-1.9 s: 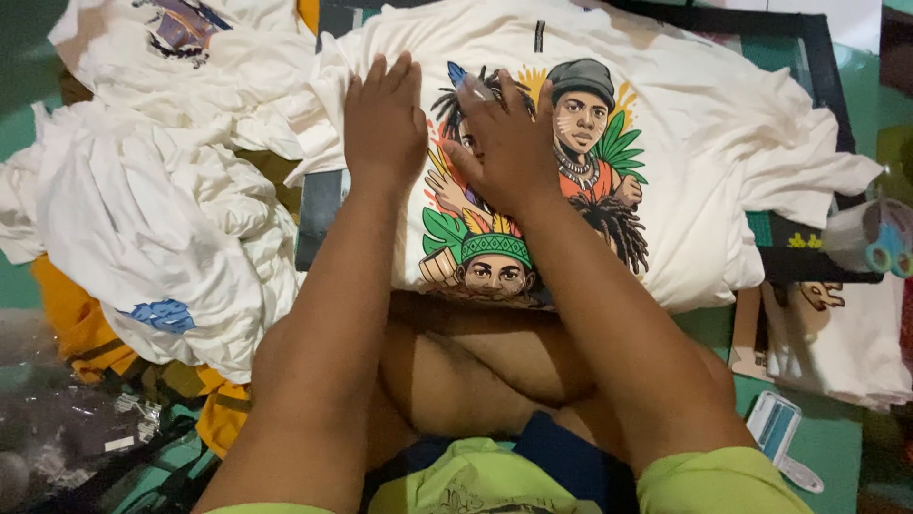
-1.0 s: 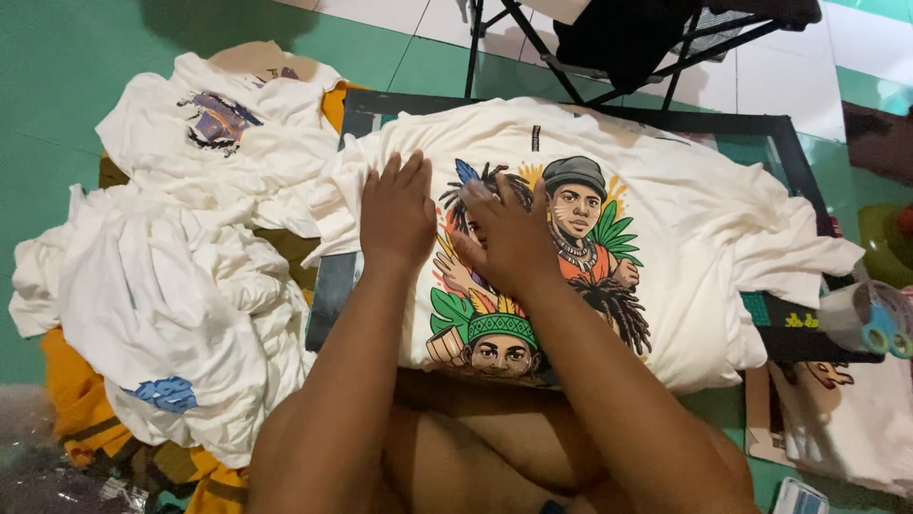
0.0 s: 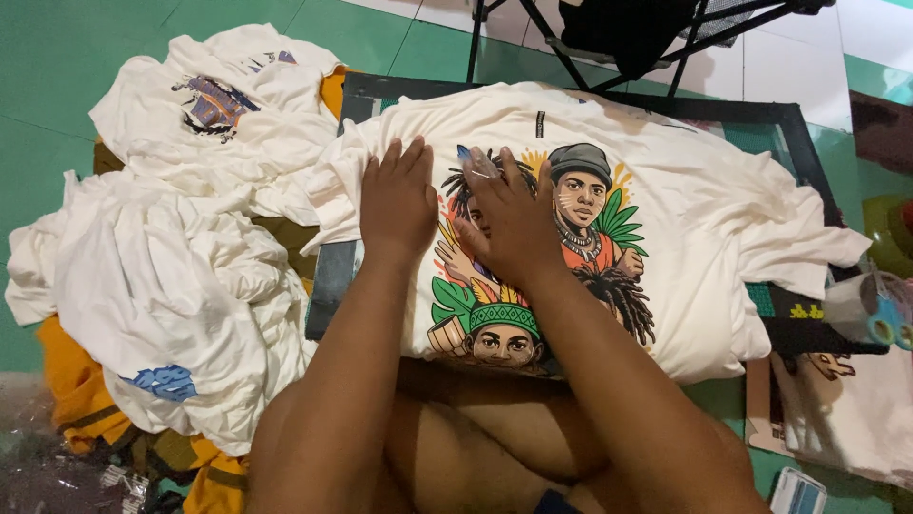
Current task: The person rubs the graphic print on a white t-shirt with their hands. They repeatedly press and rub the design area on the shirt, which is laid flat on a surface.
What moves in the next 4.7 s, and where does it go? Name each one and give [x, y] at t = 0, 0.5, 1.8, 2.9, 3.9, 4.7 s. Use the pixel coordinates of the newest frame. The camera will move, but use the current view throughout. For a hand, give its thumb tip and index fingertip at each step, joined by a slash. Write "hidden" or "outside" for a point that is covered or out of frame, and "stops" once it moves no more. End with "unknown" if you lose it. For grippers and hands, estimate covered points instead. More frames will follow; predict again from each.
left hand: [426, 185]/[428, 150] [426, 185]/[430, 150] [426, 185]/[426, 150] [456, 210]/[438, 155] stops

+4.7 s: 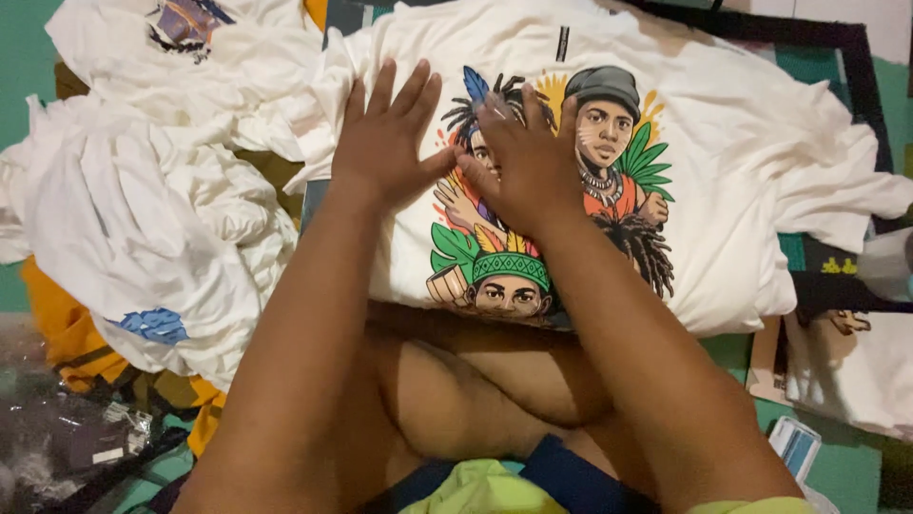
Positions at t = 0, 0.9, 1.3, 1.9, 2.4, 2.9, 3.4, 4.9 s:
piece of clear adhesive tape: [498, 110] [508, 96] [508, 89] [507, 95] [503, 94] [507, 88] [511, 97] [507, 98]
right hand: [457, 154]/[476, 110] [460, 147]/[488, 90] [459, 148]/[489, 82] [458, 147]/[489, 83] [458, 149]/[484, 90] [458, 148]/[490, 75] [462, 150]/[490, 85] [466, 154]/[486, 95]

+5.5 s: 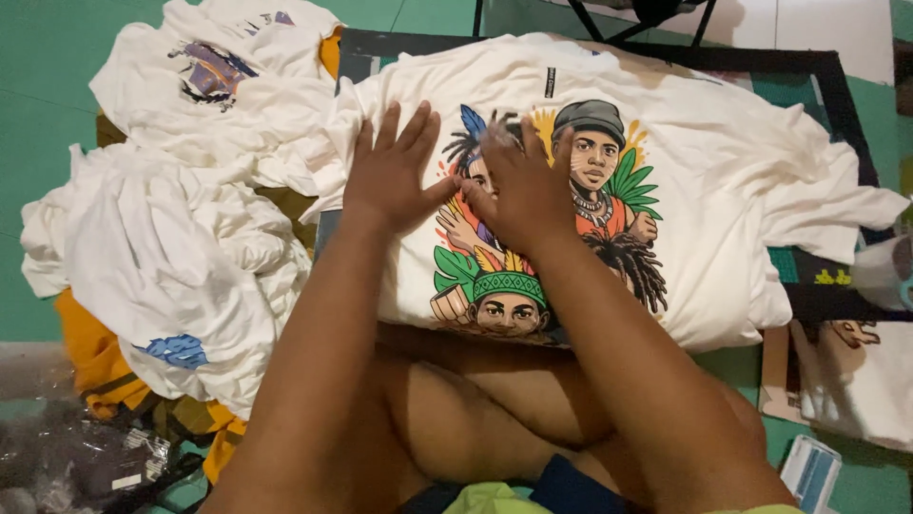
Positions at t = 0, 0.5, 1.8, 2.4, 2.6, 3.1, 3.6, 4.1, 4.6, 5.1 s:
piece of clear adhesive tape: [501, 136] [504, 116] [508, 114] [507, 124] [511, 109] [510, 111] [512, 110] [502, 118] [503, 135] [510, 113]
right hand: [460, 186]/[481, 135] [466, 183]/[489, 114] [472, 177]/[496, 108] [471, 177]/[491, 118] [474, 170]/[497, 104] [476, 179]/[497, 108] [479, 178]/[499, 104] [471, 179]/[484, 114] [468, 181]/[490, 130] [475, 171]/[496, 106]

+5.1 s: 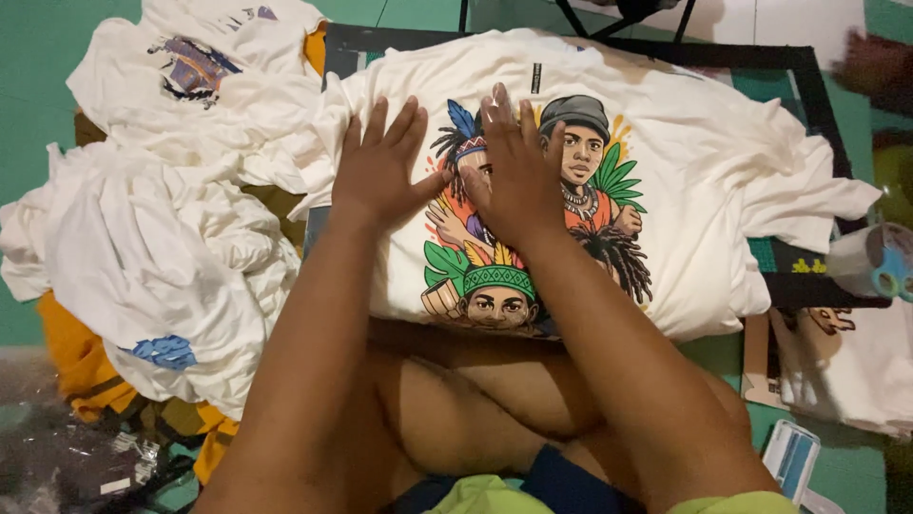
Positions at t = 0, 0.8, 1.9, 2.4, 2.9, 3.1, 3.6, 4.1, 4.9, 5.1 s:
piece of clear adhesive tape: [498, 107] [493, 110] [489, 120] [485, 125] [485, 134] [486, 135] [488, 136] [490, 126] [614, 187] [606, 196]
left hand: [449, 173]/[424, 108] [448, 174]/[423, 108] [450, 174]/[423, 109] [446, 174]/[422, 108] [446, 173]/[423, 108] [447, 175]/[422, 108] [451, 174]/[423, 108] [455, 180]/[424, 119] [434, 175]/[418, 139] [427, 164]/[415, 147]
right hand: [464, 166]/[484, 101] [462, 167]/[482, 99] [453, 172]/[468, 111] [449, 173]/[464, 114] [448, 174]/[465, 137] [448, 176]/[467, 131] [449, 172]/[469, 131] [455, 182]/[471, 122] [565, 244]/[599, 176] [554, 241]/[587, 174]

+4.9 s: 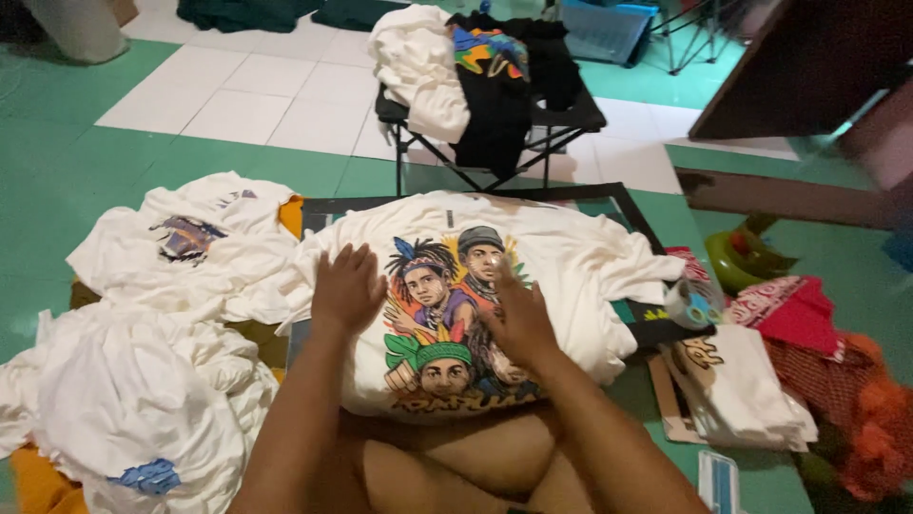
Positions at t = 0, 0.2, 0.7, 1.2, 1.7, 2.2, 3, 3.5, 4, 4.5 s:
piece of clear adhesive tape: [502, 268] [500, 275] [502, 271] [498, 270] [503, 263] [428, 246] [440, 237] [435, 246] stops
left hand: [386, 279]/[374, 258] [382, 273]/[373, 264] [410, 319]/[394, 294] [400, 329]/[385, 302] [399, 316]/[389, 299] [419, 282]/[400, 243] [429, 279]/[399, 245] stops
right hand: [478, 310]/[493, 263] [473, 310]/[486, 264] [475, 300]/[492, 275] [477, 309]/[489, 264] [477, 299]/[498, 255] [411, 278]/[417, 251] [423, 274]/[430, 236] [421, 287]/[428, 254] stops

